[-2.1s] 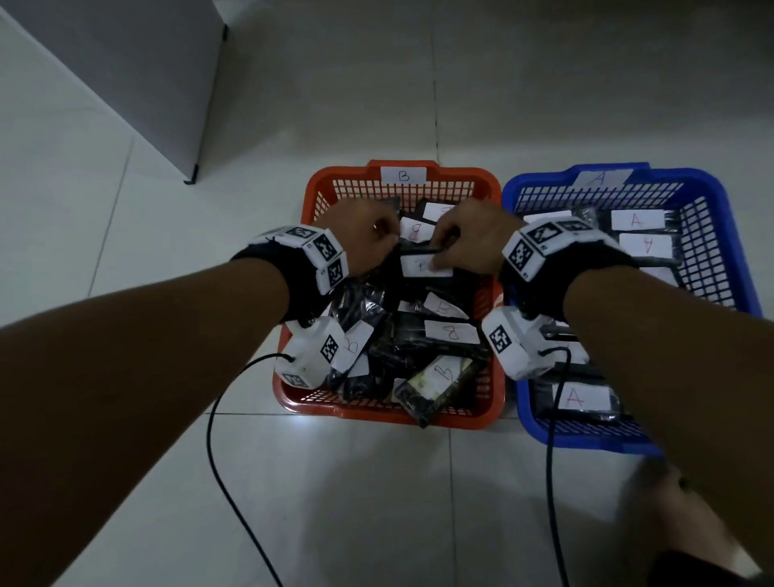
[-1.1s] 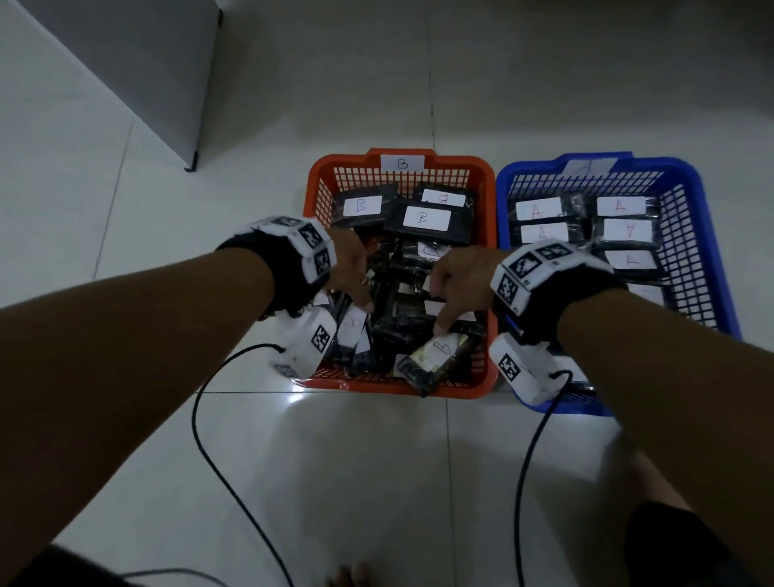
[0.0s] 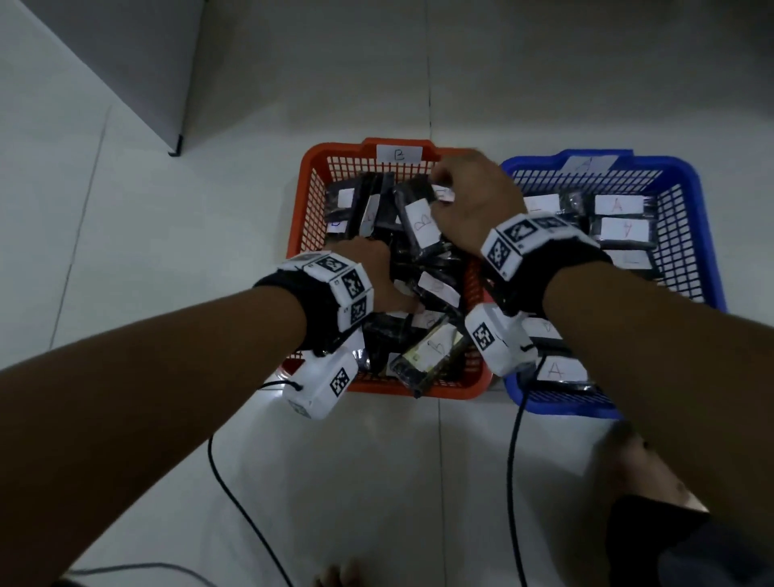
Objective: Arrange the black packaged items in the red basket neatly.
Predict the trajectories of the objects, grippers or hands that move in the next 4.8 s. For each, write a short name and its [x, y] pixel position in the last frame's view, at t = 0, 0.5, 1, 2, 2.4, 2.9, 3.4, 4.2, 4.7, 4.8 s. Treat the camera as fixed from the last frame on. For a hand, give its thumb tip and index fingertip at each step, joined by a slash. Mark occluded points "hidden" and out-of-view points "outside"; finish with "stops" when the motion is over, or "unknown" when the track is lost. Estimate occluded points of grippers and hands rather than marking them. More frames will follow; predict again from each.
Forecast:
slim black packet with blue B strip label: hidden hidden hidden hidden hidden [421, 335] [430, 352] [384, 218] [360, 281] [365, 280]
slim yellowish black packet with B label: [431, 352] [426, 357] [409, 217] [421, 198] [408, 188] hidden hidden hidden hidden hidden
glossy black packet with red B label: [421, 220] [434, 232] [434, 232] [429, 255] hidden hidden hidden hidden hidden hidden
black packet with bold red B label: hidden hidden [416, 362] [416, 362] [405, 327] [372, 214] [362, 221] stops
long black packet with red B label: hidden hidden [435, 307] [435, 307] [435, 307] [435, 307] [435, 307] [438, 183] [449, 188] [449, 188]
left hand: [421, 305]/[372, 291] [365, 237]/[355, 222] [369, 324]/[359, 282] [396, 305]/[387, 298] [403, 317]/[399, 299] [359, 200]/[348, 168] [414, 363]/[400, 336] [355, 213]/[333, 177] [313, 282]/[309, 280] [308, 281]/[308, 283]
right hand: [433, 206]/[428, 187] [442, 363]/[428, 331] [417, 221]/[413, 206] [409, 279]/[419, 241] [393, 216]/[408, 163] [426, 254]/[426, 252] [416, 302]/[436, 290] [438, 184]/[438, 175] [362, 308]/[387, 305] [362, 317]/[387, 310]

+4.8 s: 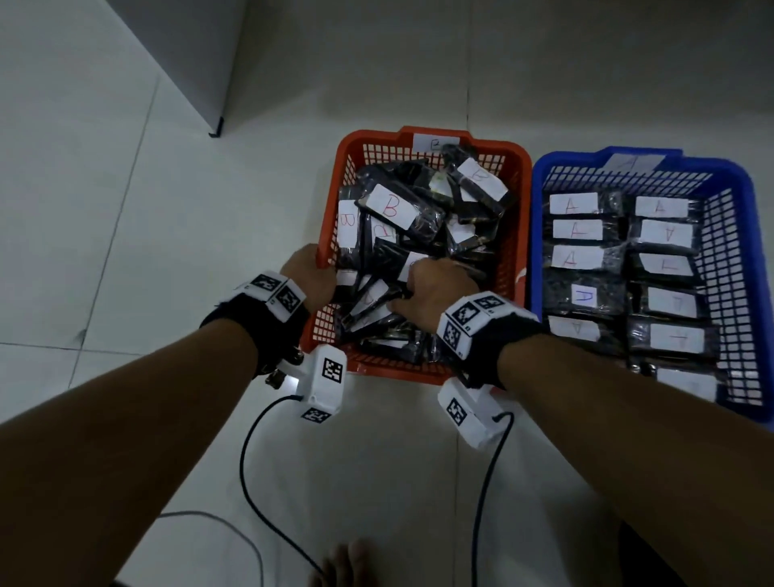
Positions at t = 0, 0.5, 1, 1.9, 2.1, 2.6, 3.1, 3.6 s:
slim black packet with blue B strip label: [399, 263] [416, 260] stops
narrow black packet with red B label: hidden hidden [407, 283] [386, 180] stops
long flat black packet with red B label: hidden hidden hidden [458, 179] [460, 160] stops
broad black packet with red B label: hidden hidden hidden hidden hidden hidden [429, 291] [451, 187]
left hand: [336, 265]/[336, 267] [337, 260]/[328, 231] [384, 285]/[385, 260] [412, 287]/[423, 277] [400, 331]/[424, 322] [352, 296]/[374, 289] [374, 298]/[383, 283] [387, 296]/[368, 294]
right hand: [388, 304]/[413, 299] [380, 307]/[402, 309] [411, 233]/[421, 240] [478, 183]/[486, 180] [452, 294]/[452, 299] [387, 336]/[400, 330] [436, 264]/[437, 268] [479, 170]/[481, 159]

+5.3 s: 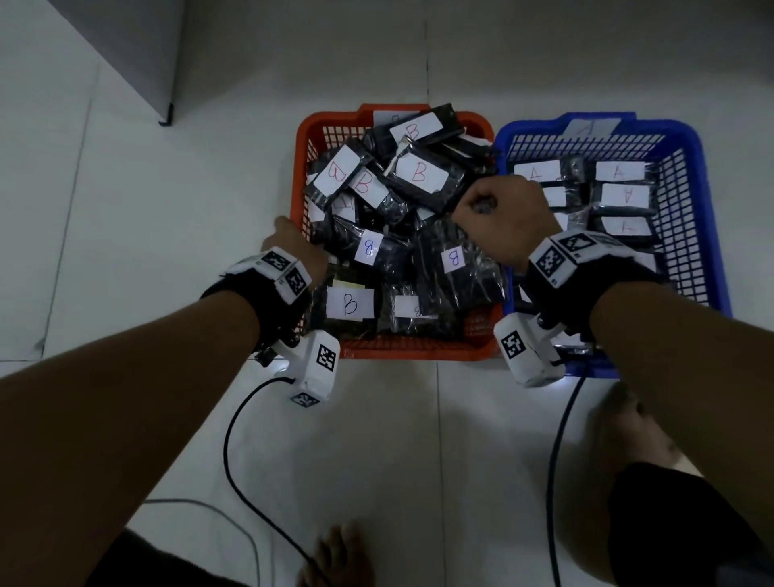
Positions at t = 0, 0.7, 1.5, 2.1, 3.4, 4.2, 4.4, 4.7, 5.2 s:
large square black packet with B label and yellow patch: [350, 303] [350, 303] [341, 284] [359, 182] [366, 183] stops
wide crinkled black packet with small blue B label: [457, 261] [475, 254] [448, 270] [455, 205] [455, 249] [438, 255] [408, 291] [384, 304] [363, 292]
slim black packet with blue B strip label: [369, 247] [386, 242] [385, 237] [385, 237] hidden hidden hidden [287, 258] [274, 270]
left hand: [319, 248]/[294, 233] [362, 302]/[365, 256] [349, 262]/[348, 255] [352, 157]/[351, 149] [378, 269]/[384, 264] unknown
right hand: [459, 203]/[457, 210] [489, 196]/[486, 203] [435, 214]/[454, 220] [494, 156]/[501, 186] [466, 203]/[483, 218] [438, 203]/[455, 218] [397, 242]/[412, 251] [392, 259]/[399, 272] [377, 260]/[384, 245]

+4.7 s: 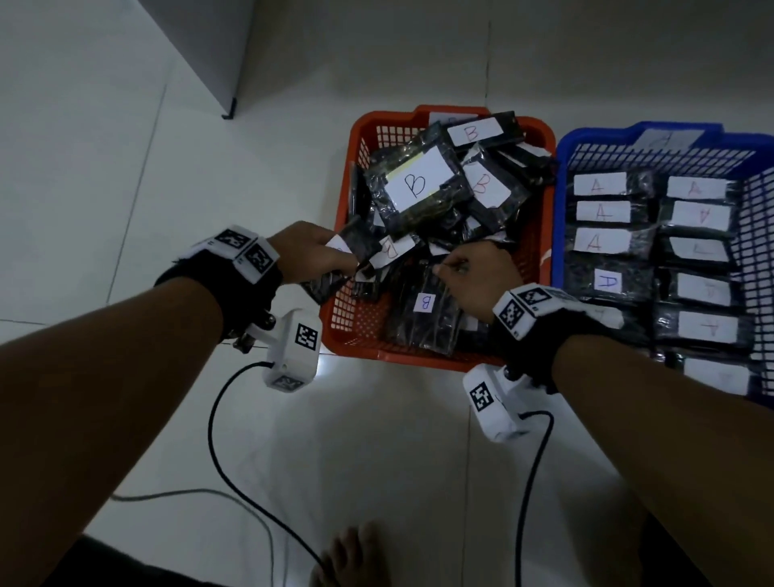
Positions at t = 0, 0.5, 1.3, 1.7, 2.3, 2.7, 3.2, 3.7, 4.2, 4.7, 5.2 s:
wide crinkled black packet with small blue B label: [424, 310] [405, 295] [404, 297] [403, 305] [425, 302] [410, 302] [410, 302] [419, 307] [426, 312] [403, 300] [403, 300]
slim black packet with blue B strip label: [339, 257] [330, 267] [334, 261] [348, 257] [398, 295] [423, 210] [420, 233] [484, 268] [476, 260] hidden hidden
left hand: [360, 268]/[352, 270] [358, 274]/[349, 267] [364, 269]/[346, 267] [381, 272]/[361, 268] [416, 302]/[389, 297] [418, 233]/[400, 229] [424, 251]/[398, 254] [456, 325]/[449, 307] [424, 328]/[444, 304] [407, 323]/[414, 294] [425, 313]/[424, 284]
right hand: [435, 264]/[441, 278] [419, 263]/[427, 249] [425, 295]/[425, 293] [444, 290]/[452, 292] [463, 280]/[461, 275] [473, 245]/[481, 263] [461, 275]/[452, 279] [480, 262]/[485, 265] [492, 279]/[479, 244] [441, 303]/[443, 289] [473, 285]/[470, 250]

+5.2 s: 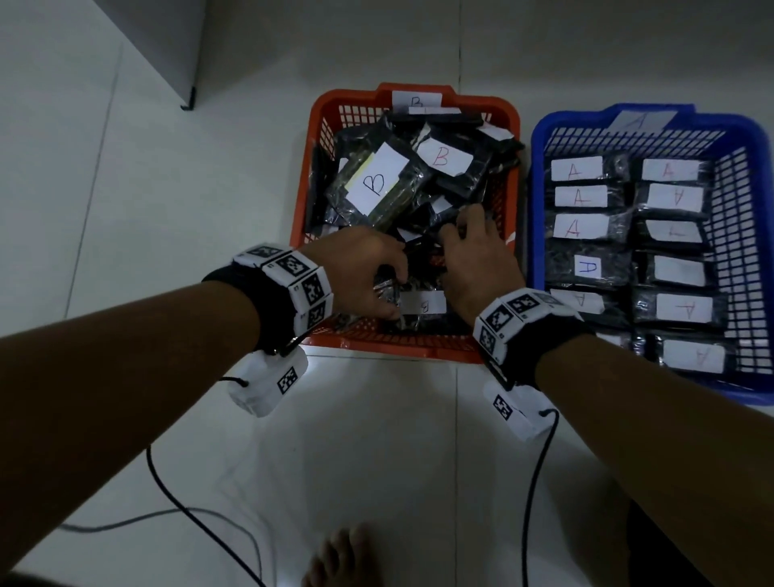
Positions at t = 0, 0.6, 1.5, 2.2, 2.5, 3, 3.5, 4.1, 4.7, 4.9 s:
large square black packet with B label and yellow patch: [376, 182] [376, 182] [376, 182] [394, 222] [468, 220] [559, 201] [518, 221] [480, 249] [496, 170] [494, 140]
slim black packet with blue B strip label: hidden [473, 238] [473, 238] [475, 233] [476, 230] [478, 227] [441, 203] [408, 216] [391, 134] [386, 110]
left hand: [407, 308]/[405, 278] [331, 246]/[323, 255] [340, 246]/[324, 254] [334, 233]/[305, 206] [401, 215]/[406, 199] [482, 244]/[462, 248] [441, 206]/[426, 203] [405, 224]/[392, 218] [372, 93]/[369, 112] [362, 89]/[363, 101]
right hand: [455, 276]/[450, 240] [394, 281]/[397, 270] [398, 284]/[409, 263] [423, 219]/[428, 221] [495, 191]/[504, 203] [580, 189]/[610, 157] [527, 199]/[538, 180] [480, 206]/[478, 196] [555, 143]/[555, 128] [532, 138]/[545, 120]

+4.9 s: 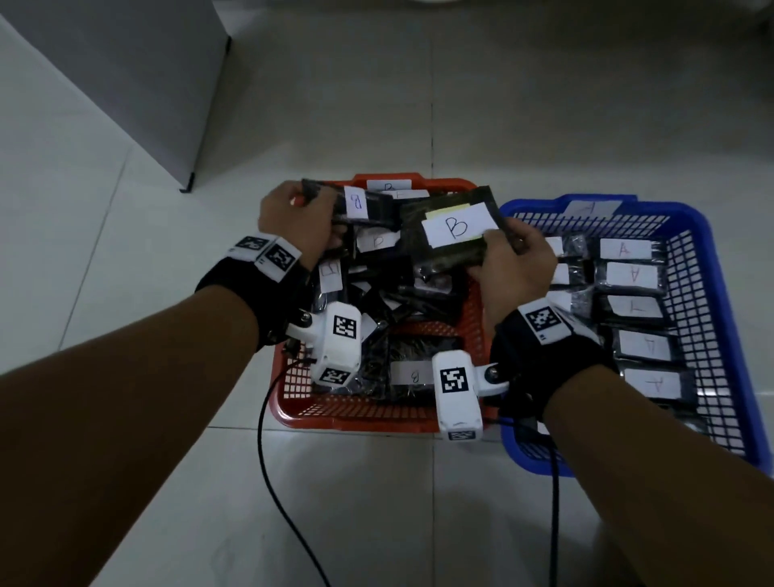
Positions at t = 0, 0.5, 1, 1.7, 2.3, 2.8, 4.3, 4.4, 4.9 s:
large square black packet with B label and yellow patch: [455, 229] [434, 222] [437, 223] [437, 223] [437, 223] [437, 223] [436, 224] [437, 229] [433, 292]
slim black packet with blue B strip label: [356, 203] [359, 218] [352, 223] [352, 223] [352, 223] [352, 223] [363, 232] [363, 234] [374, 329]
wide black packet with greyish B label: [416, 370] [416, 370] [415, 373] [420, 374] [427, 352] [420, 362] stops
left hand: [332, 188]/[334, 197] [327, 209]/[316, 198] [314, 311]/[312, 310] [303, 317]/[301, 314] [303, 317]/[294, 315] [306, 318]/[292, 318] [385, 251]/[368, 211] [380, 257]/[361, 220] [382, 361]/[358, 358]
right hand: [488, 228]/[499, 213] [467, 209]/[478, 207] [386, 345]/[387, 345] [400, 367]/[407, 340] [423, 322]/[430, 317] [415, 363]/[432, 341] [431, 236]/[441, 249] [431, 240]/[435, 248] [436, 289]/[443, 292]

